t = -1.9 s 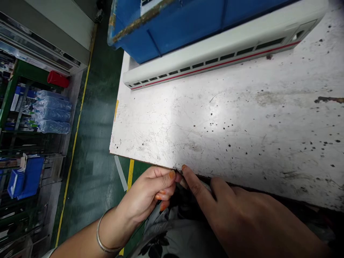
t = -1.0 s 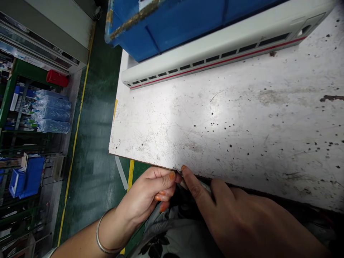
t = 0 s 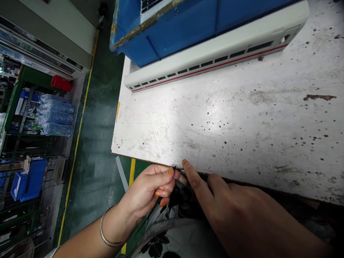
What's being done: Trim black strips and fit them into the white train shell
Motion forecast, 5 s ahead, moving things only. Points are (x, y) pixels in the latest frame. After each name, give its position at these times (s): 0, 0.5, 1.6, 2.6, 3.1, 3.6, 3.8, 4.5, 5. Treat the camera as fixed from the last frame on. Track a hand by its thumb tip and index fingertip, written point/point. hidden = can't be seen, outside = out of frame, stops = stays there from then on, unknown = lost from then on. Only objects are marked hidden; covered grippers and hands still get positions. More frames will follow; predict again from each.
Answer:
black plastic strip: (174, 169) (175, 169) (175, 169) (167, 184) (166, 200) (180, 173) (179, 173) (177, 171) (174, 170)
metal utility knife: (185, 174) (203, 182) (203, 183) (188, 169) (188, 173) (189, 176) (188, 174) (186, 175) (187, 172)
left hand: (175, 170)/(165, 188) (178, 170)/(163, 187) (176, 170)/(163, 188) (169, 171)/(177, 194) (176, 173)/(184, 189) (181, 174)/(179, 192) (179, 173)/(172, 192) (177, 171)/(176, 187) (174, 168)/(165, 189)
right hand: (204, 193)/(183, 165) (209, 196)/(186, 166) (209, 197)/(186, 167) (221, 202)/(185, 162) unknown

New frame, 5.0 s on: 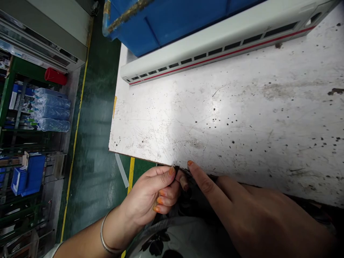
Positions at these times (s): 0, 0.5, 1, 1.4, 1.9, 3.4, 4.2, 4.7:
metal utility knife: (190, 173) (190, 175) (189, 173) (189, 174) (189, 175) (213, 187) stops
left hand: (176, 169)/(166, 190) (178, 169)/(170, 185) (181, 171)/(169, 188) (182, 171)/(170, 191) (183, 170)/(169, 191) (183, 170)/(167, 190) (183, 171)/(169, 191) (182, 170)/(171, 192)
right hand: (215, 198)/(190, 165) (222, 202)/(192, 164) (217, 198)/(189, 164) (209, 196)/(186, 169) (218, 197)/(191, 168) (222, 199)/(192, 169) (221, 194)/(193, 170) (216, 193)/(190, 169)

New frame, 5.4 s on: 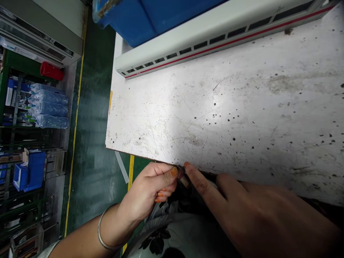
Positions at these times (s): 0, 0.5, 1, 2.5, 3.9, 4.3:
metal utility knife: (211, 185) (210, 184) (210, 184) (187, 171) (211, 185) (211, 183)
right hand: (216, 193)/(190, 167) (213, 194)/(189, 166) (217, 198)/(188, 166) (225, 209)/(193, 163) (230, 208)/(190, 167) (226, 205)/(189, 166)

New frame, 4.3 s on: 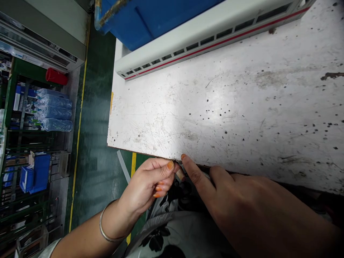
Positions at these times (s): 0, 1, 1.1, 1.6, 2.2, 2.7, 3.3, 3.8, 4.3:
black plastic strip: (175, 163) (175, 163) (175, 162) (174, 163) (174, 163) (154, 181) (136, 193) (122, 195) (110, 200)
metal utility knife: (204, 174) (204, 175) (204, 175) (185, 168) (205, 176) (190, 162) (186, 165) (182, 162) (181, 168)
left hand: (177, 162)/(165, 181) (178, 162)/(165, 180) (177, 163)/(165, 180) (177, 164)/(165, 180) (177, 163)/(164, 179) (157, 171)/(159, 191) (140, 177)/(145, 213) (127, 177)/(136, 216) (115, 167)/(127, 229)
right hand: (218, 193)/(185, 159) (211, 191)/(185, 158) (211, 193)/(186, 158) (217, 202)/(187, 158) (210, 195)/(186, 159) (212, 180)/(185, 152) (202, 180)/(182, 153) (196, 179)/(175, 147) (166, 182)/(160, 127)

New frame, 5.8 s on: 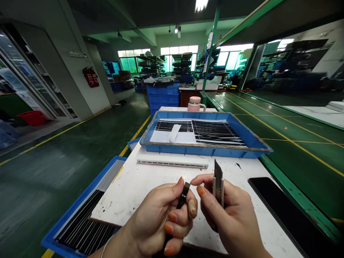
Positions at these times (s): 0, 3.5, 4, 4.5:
black plastic strip: (183, 196) (126, 185) (154, 196) (157, 235)
metal utility knife: (218, 188) hidden hidden (176, 236)
left hand: (184, 178)/(191, 207) (128, 166)/(134, 203) (158, 195)/(158, 215) (161, 234)/(164, 246)

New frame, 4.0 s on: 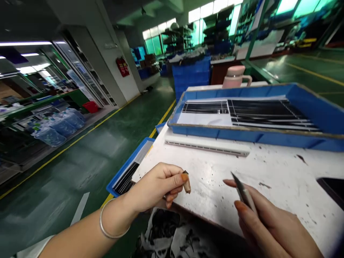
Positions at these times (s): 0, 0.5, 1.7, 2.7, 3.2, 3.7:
black plastic strip: (185, 173) (186, 209) (188, 209) stops
metal utility knife: hidden (206, 216) (195, 213) hidden hidden (194, 212)
left hand: (190, 174)/(189, 193) (190, 209)/(193, 220) (190, 209)/(184, 219) (191, 211)/(185, 221) (192, 210)/(186, 220) (191, 208)/(186, 220)

